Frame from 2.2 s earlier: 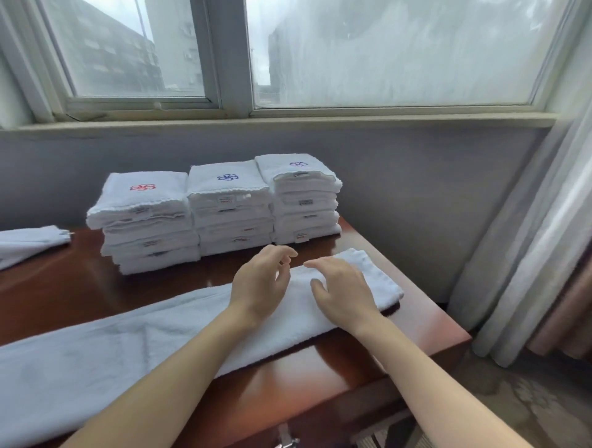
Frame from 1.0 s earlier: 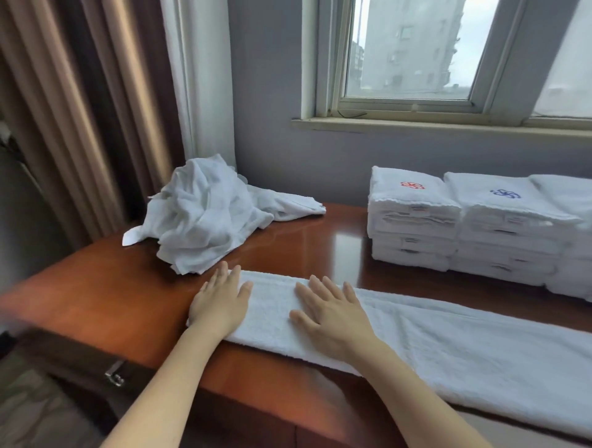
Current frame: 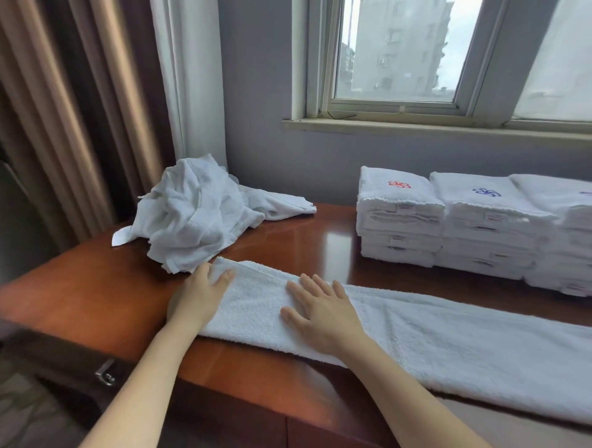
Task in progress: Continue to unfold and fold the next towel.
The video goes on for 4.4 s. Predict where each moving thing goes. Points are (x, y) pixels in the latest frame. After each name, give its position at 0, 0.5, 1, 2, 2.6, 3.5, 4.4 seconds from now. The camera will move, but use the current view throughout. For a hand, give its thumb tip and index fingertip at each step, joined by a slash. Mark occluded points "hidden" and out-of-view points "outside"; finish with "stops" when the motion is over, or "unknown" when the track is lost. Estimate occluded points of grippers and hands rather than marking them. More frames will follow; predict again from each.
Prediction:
white towel with purple flower: (407, 334) (435, 341) (479, 361) (528, 363) (458, 344) (400, 334) (425, 338)
left hand: (232, 270)/(214, 274) (275, 242)/(258, 216) (420, 233)/(427, 242) (439, 340)/(403, 288) (356, 312)/(347, 279) (521, 346)/(512, 311) (425, 227)/(449, 211)
right hand: (285, 305)/(287, 280) (300, 292)/(297, 268) (441, 258)/(409, 262) (439, 323)/(439, 296) (374, 310)/(382, 280) (552, 332)/(540, 318) (421, 219)/(425, 216)

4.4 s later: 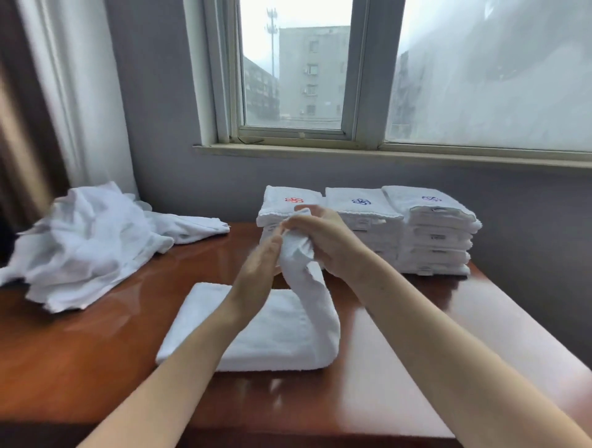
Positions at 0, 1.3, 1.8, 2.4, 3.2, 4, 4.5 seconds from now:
white towel with purple flower: (282, 323) (223, 328) (227, 336) (235, 330) (314, 339) (317, 354) (303, 322)
left hand: (281, 233)/(302, 219) (180, 282)/(165, 297) (214, 295)/(221, 280) (205, 296)/(209, 281) (274, 328)/(275, 309) (278, 362)/(279, 303) (252, 347)/(275, 283)
right hand: (285, 227)/(286, 224) (222, 311)/(240, 290) (227, 318)/(239, 287) (255, 360)/(253, 327) (358, 317)/(370, 287) (352, 366)/(340, 310) (350, 346)/(334, 285)

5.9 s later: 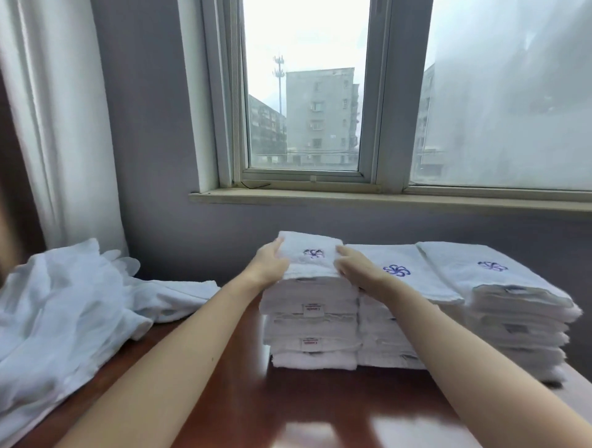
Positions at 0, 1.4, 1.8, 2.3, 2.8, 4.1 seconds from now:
white towel with brown flower: (60, 323) (55, 328) (38, 374) outside outside outside
left hand: (282, 263)/(282, 238) outside/(1, 398) outside (53, 447)/(77, 420) outside/(109, 441) outside/(336, 430)
right hand: (343, 270)/(330, 261) (57, 381)/(4, 345) (44, 405)/(23, 420) outside outside outside

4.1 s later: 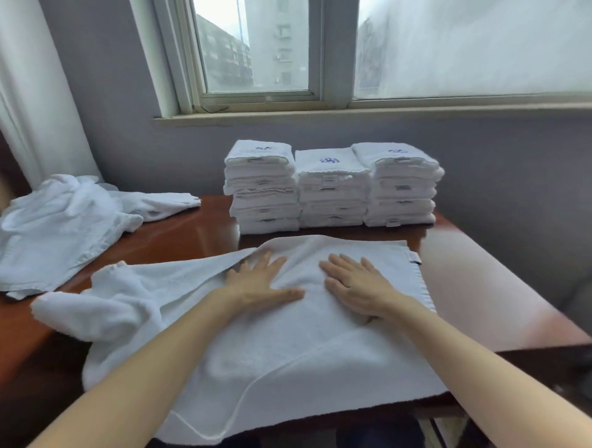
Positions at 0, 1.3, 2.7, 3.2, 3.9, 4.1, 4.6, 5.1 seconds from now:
white towel with brown flower: (268, 337) (294, 315) (301, 325) (307, 311) (310, 291) (314, 287) (299, 318) (290, 325)
left hand: (302, 292)/(283, 255) (303, 246)/(291, 242) (333, 252)/(329, 240) (315, 239)/(307, 223) (312, 207)/(312, 210) (309, 197)/(308, 200) (319, 242)/(315, 244) (334, 284)/(337, 268)
right hand: (327, 278)/(319, 260) (353, 264)/(345, 248) (392, 254)/(378, 249) (380, 238)/(373, 228) (381, 221)/(377, 214) (386, 208)/(382, 200) (417, 242)/(407, 239) (373, 286)/(362, 270)

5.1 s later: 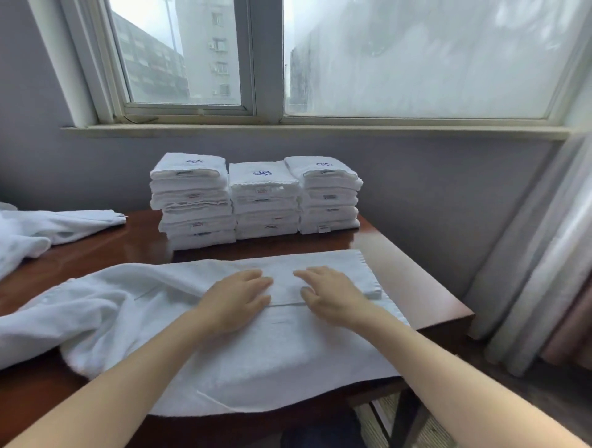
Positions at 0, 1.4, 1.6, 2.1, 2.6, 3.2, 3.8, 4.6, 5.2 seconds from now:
white towel with brown flower: (227, 337) (262, 290) (255, 286) (207, 292) (217, 310) (212, 311) (197, 315) (220, 318) (220, 318)
left hand: (268, 291)/(272, 275) (103, 283)/(117, 276) (90, 309)/(85, 293) (65, 258)/(58, 256) (63, 273)/(70, 258) (108, 316)/(113, 298) (40, 292)/(59, 296) (152, 291)/(143, 272) (111, 314)/(117, 292)
right hand: (304, 288)/(294, 274) (164, 270)/(162, 259) (144, 281)/(149, 263) (118, 260)/(136, 254) (72, 325)/(56, 324) (144, 293)/(134, 293) (96, 291)/(96, 299) (176, 291)/(181, 268) (171, 293)/(166, 286)

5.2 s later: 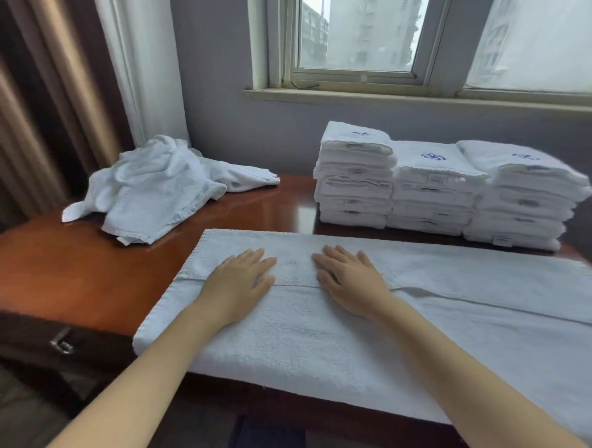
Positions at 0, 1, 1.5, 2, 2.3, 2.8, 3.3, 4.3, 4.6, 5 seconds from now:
white towel with brown flower: (379, 323) (423, 361) (413, 300) (370, 268) (365, 267) (332, 282) (334, 287) (366, 289) (374, 288) (374, 288)
left hand: (272, 271)/(276, 251) (235, 385)/(238, 371) (237, 251)/(241, 252) (267, 239)/(276, 229) (276, 248)/(275, 231) (222, 259)/(226, 239) (300, 277)/(310, 267) (421, 290)/(425, 285) (418, 287)/(426, 262) (453, 293)/(449, 263)
right hand: (322, 268)/(315, 258) (324, 387)/(292, 357) (338, 248)/(330, 249) (328, 237)/(323, 240) (324, 238)/(320, 239) (275, 246)/(272, 247) (360, 278)/(350, 255) (534, 265)/(505, 241) (447, 282)/(437, 264) (468, 283)/(462, 262)

